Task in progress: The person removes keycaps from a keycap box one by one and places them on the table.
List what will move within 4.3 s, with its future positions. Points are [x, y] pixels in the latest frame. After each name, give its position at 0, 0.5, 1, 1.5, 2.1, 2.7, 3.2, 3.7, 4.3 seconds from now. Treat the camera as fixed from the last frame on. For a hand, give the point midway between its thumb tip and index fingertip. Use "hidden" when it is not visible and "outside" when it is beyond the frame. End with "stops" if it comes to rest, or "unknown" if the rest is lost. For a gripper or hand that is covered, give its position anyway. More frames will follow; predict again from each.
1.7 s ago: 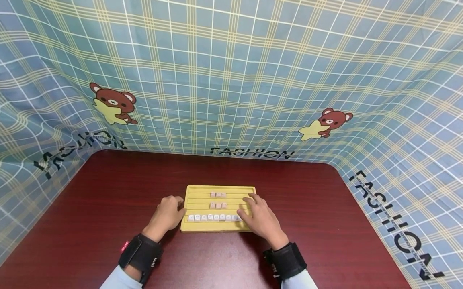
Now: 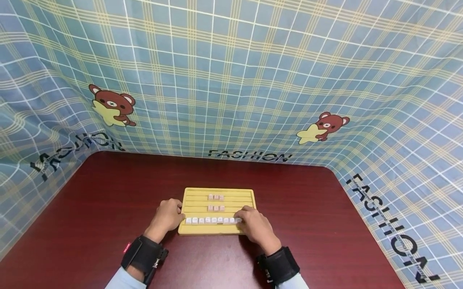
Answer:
white keycap: [238, 220] [237, 220] [238, 221] [240, 219] [254, 215] [265, 213] [271, 212] stops
right hand: [237, 222] [237, 223] [237, 223] [241, 221] [255, 216] [265, 215] [271, 215] stops

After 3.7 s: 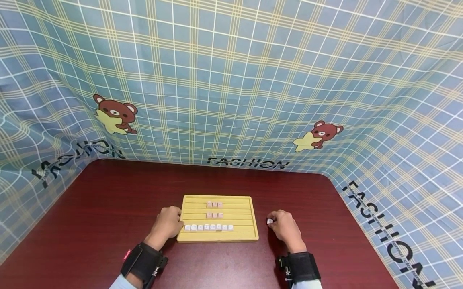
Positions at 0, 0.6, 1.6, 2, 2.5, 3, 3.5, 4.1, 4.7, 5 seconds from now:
right hand: [270, 223] [270, 223] [247, 214] [234, 219] [229, 226] stops

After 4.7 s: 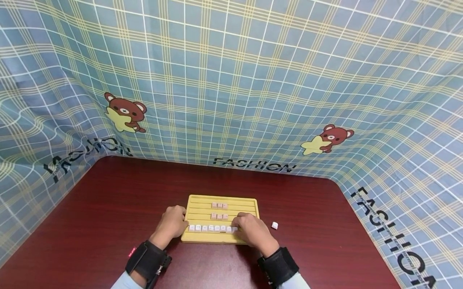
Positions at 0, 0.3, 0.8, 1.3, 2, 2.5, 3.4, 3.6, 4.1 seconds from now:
white keycap: [234, 230] [235, 229] [241, 224] [253, 220] [262, 219] [263, 223] [264, 224] [264, 223] hidden
right hand: [234, 232] [234, 231] [241, 226] [253, 222] [262, 222] [263, 225] [263, 225] [262, 224] [258, 220]

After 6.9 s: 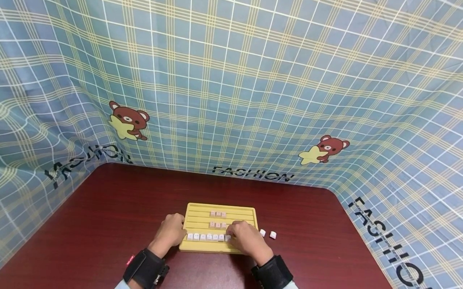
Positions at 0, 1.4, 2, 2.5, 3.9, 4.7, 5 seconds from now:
white keycap: [228, 238] [245, 236] [259, 236] [266, 237] hidden [266, 240] [266, 240]
right hand: [228, 240] [245, 239] [258, 240] [266, 240] [251, 237] [228, 238] [225, 238]

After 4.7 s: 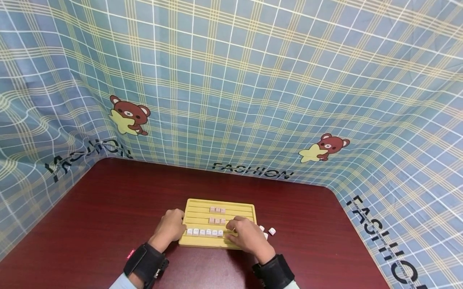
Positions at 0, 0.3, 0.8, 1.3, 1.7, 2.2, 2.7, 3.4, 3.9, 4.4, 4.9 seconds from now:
white keycap: [221, 234] [221, 234] [221, 234] [220, 233] [220, 233] [221, 233] [227, 232] [248, 233] [261, 236] [265, 236] [265, 240]
right hand: [227, 234] [224, 234] [220, 236] [220, 236] [220, 236] [221, 236] [227, 234] [248, 237] [261, 240] [265, 240] [266, 244]

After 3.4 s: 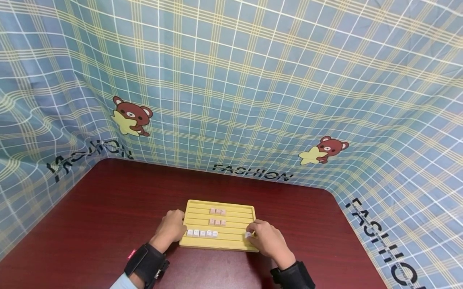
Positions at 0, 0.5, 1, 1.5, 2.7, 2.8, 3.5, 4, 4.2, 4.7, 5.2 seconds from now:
white keycap: [248, 234] [262, 237] [265, 237] [266, 241] hidden hidden [266, 242] stops
right hand: [248, 238] [261, 241] [266, 241] [266, 245] [248, 236] [244, 236] [222, 235] [222, 237] stops

